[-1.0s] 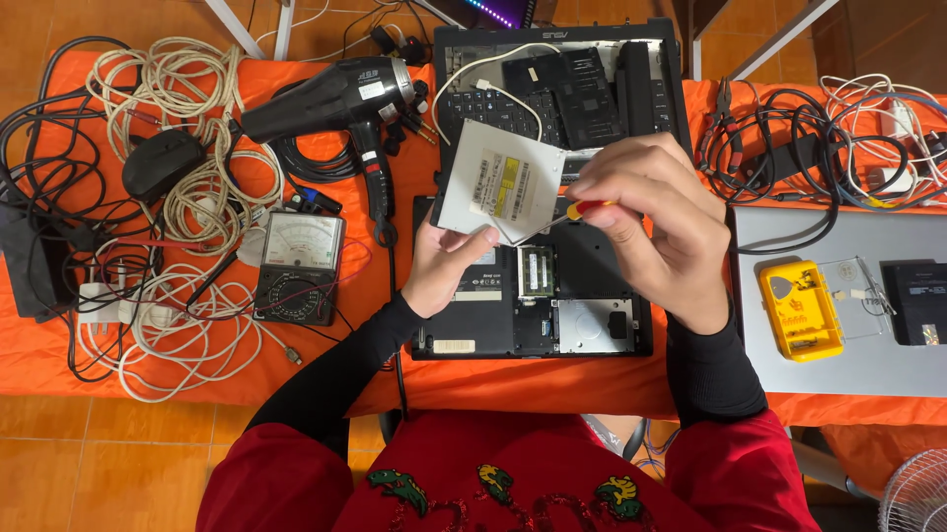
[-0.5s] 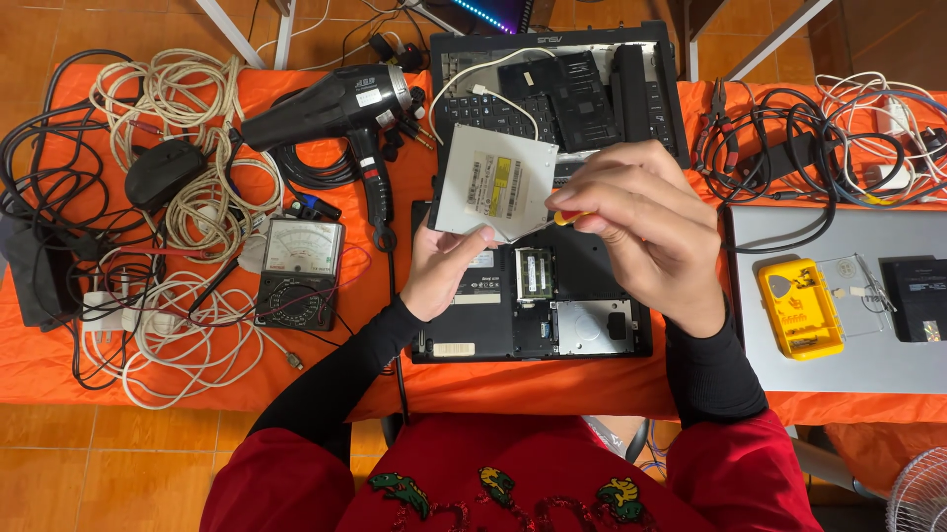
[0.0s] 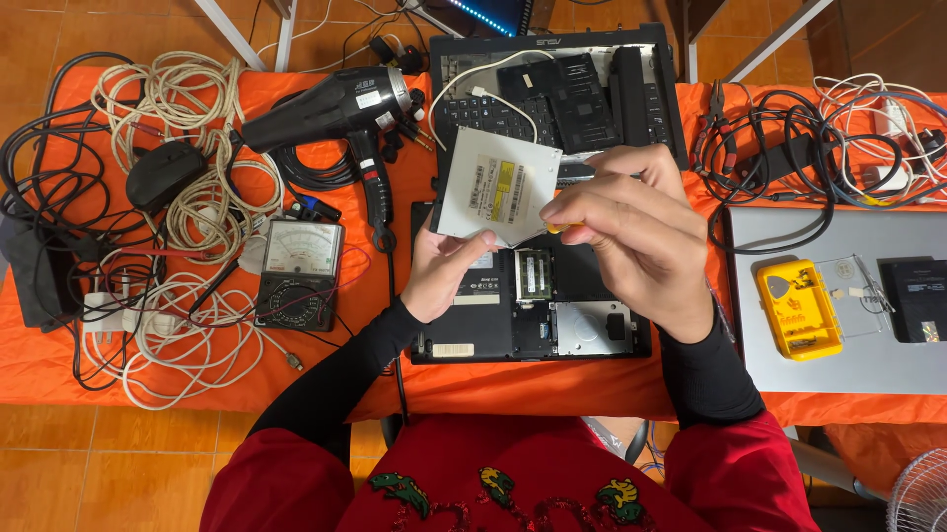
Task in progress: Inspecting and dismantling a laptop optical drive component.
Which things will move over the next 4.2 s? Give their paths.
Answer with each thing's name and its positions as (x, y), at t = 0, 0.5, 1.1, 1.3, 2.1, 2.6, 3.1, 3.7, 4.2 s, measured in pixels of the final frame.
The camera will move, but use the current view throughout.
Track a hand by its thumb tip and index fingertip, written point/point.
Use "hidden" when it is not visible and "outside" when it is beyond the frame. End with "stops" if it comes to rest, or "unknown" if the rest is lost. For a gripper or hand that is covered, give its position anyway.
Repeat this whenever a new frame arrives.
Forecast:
silver optical drive with yellow label: (499, 188) (500, 192) (489, 189) (491, 186) (488, 184) (470, 185) (499, 196) (504, 207) (504, 191)
yellow-handled screwdriver: (553, 228) (558, 200) (711, 131) (791, 189) (713, 261) (700, 259) (684, 255) stops
left hand: (489, 237)/(483, 202) (489, 241)/(486, 207) (471, 239)/(477, 206) (470, 235)/(474, 205) (467, 226)/(477, 201) (416, 199)/(451, 174) (455, 216)/(470, 181) (467, 218)/(465, 176) (475, 218)/(446, 150)
right hand: (556, 235)/(556, 213) (555, 195)/(552, 170) (785, 134)/(806, 138) (833, 191)/(852, 202) (709, 302)/(716, 288) (574, 183)/(573, 147) (548, 208)/(532, 199) (549, 203)/(532, 207) (548, 205)/(530, 206)

